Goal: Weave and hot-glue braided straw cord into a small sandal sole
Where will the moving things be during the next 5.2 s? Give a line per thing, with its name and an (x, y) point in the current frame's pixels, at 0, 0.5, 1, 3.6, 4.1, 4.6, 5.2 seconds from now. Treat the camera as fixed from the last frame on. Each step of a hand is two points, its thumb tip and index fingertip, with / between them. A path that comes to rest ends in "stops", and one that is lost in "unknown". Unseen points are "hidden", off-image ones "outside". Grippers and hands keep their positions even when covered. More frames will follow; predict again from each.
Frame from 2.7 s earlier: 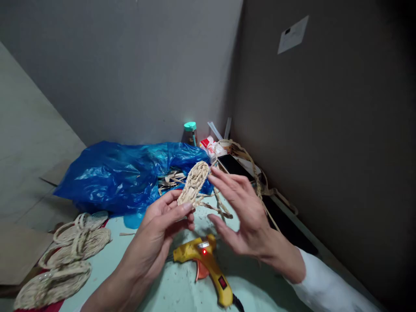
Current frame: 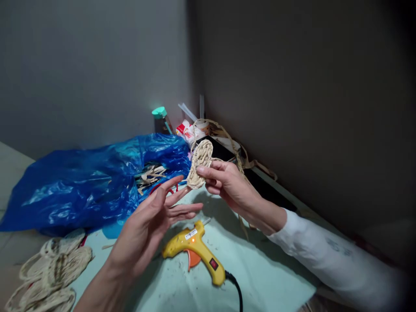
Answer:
small woven straw sole with trailing braid: (200, 164) (199, 167) (187, 186) (181, 196) (176, 217) (174, 221) (173, 227)
left hand: (167, 183)/(181, 178) (172, 193)/(168, 192) (176, 193)/(179, 190) outside (135, 280)/(148, 260) (118, 272)/(137, 264) (140, 265)/(154, 238)
right hand: (197, 165)/(215, 175) (193, 174)/(212, 180) (181, 193)/(197, 197) (179, 201)/(174, 195) (175, 219)/(184, 223) (174, 229)/(196, 224) (174, 234)/(192, 233)

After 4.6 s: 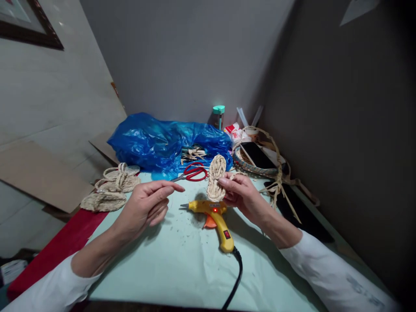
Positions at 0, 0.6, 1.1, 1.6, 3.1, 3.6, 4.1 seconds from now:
small woven straw sole with trailing braid: (216, 178) (215, 180) (206, 179) (197, 180) (199, 179) (203, 183) (203, 184)
yellow hot glue gun: (214, 214) (214, 214) (214, 214) (217, 220) (280, 217) (274, 212) (267, 207)
left hand: (175, 185)/(182, 191) (189, 188)/(194, 185) (211, 191)/(209, 182) (199, 191)/(198, 183) (199, 189)/(201, 182) (201, 193)/(202, 188) (203, 194)/(203, 188)
right hand: (218, 180)/(229, 190) (217, 182)/(226, 193) (211, 183)/(218, 199) (203, 200)/(222, 218) (257, 221)/(251, 210) unknown

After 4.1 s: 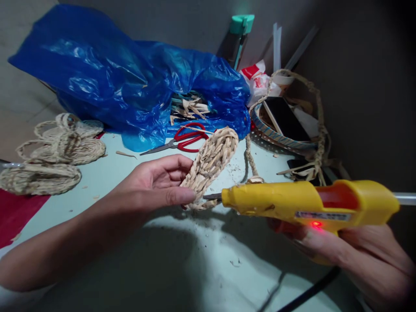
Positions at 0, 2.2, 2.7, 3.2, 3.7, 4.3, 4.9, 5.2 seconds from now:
small woven straw sole with trailing braid: (209, 167) (205, 168) (205, 169) (203, 168) (202, 169) (182, 142) (196, 159) (193, 161)
yellow hot glue gun: (315, 211) (330, 207) (335, 205) (341, 201) (341, 180) (250, 214) (245, 248) (245, 248)
left hand: (207, 188)/(207, 173) (204, 189)/(207, 174) (208, 189)/(207, 171) (207, 189)/(206, 170) (207, 187)/(203, 167) (190, 166)/(177, 150) (200, 184)/(198, 167) (200, 187)/(195, 170)
right hand: (287, 223)/(275, 217) (291, 217)/(272, 220) (292, 214)/(278, 225) (300, 212)/(279, 218) (298, 189)/(297, 221) (244, 200)/(248, 244) (220, 191)/(227, 197) (205, 194)/(225, 197)

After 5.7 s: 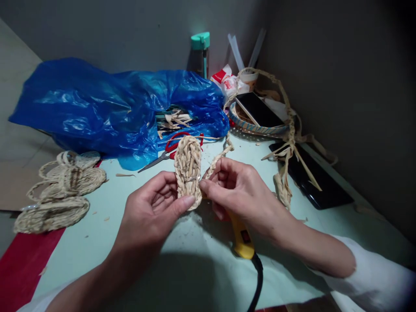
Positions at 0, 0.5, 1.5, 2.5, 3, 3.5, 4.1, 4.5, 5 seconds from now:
small woven straw sole with trailing braid: (188, 172) (193, 175) (193, 180) (193, 177) (195, 179) (198, 174) (192, 179) (194, 183) (195, 182)
left hand: (202, 196)/(192, 184) (203, 200)/(197, 188) (202, 202)/(199, 192) (209, 197)/(200, 184) (208, 199)/(202, 184) (200, 192)/(208, 180) (197, 192)/(205, 185) (200, 194)/(207, 190) (201, 196)/(208, 188)
right hand: (198, 186)/(212, 187) (205, 182)/(212, 182) (205, 185)/(213, 189) (202, 187)/(208, 191) (203, 188)/(210, 194) (210, 178)/(215, 188) (198, 201)/(206, 191) (196, 200)/(208, 195) (201, 196)/(212, 197)

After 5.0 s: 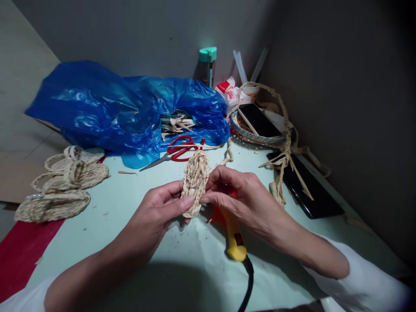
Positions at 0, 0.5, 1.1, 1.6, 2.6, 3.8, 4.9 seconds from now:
small woven straw sole with trailing braid: (194, 183) (195, 184) (194, 177) (199, 181) (209, 170) (207, 171) (207, 177)
left hand: (200, 196)/(207, 190) (202, 195)/(207, 189) (196, 189)/(204, 174) (199, 189)/(211, 178) (179, 157)/(185, 152) (211, 171)/(207, 161) (211, 177)/(211, 165)
right hand: (199, 196)/(210, 198) (201, 193)/(210, 203) (204, 179)/(198, 184) (205, 178)/(208, 190) (220, 164)/(219, 176) (215, 169)/(225, 178) (211, 172)/(224, 183)

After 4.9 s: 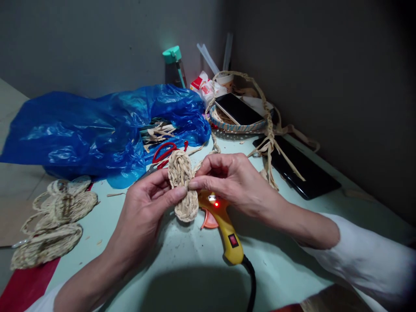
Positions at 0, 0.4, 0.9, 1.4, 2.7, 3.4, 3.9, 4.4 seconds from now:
small woven straw sole with trailing braid: (183, 185) (180, 181) (178, 183) (178, 182) (175, 176) (184, 144) (195, 128) (197, 134)
left hand: (189, 184)/(189, 170) (199, 188)/(192, 166) (194, 189)/(193, 175) (194, 182)/(193, 159) (186, 187)/(182, 122) (94, 124)/(82, 115) (172, 171)/(183, 170) (171, 149)/(170, 178)
right hand: (182, 181)/(201, 188) (182, 182)/(198, 191) (182, 184)/(199, 196) (187, 176)/(199, 193) (192, 189)/(175, 173) (207, 151)/(197, 128) (217, 146)/(221, 111) (217, 147)/(221, 116)

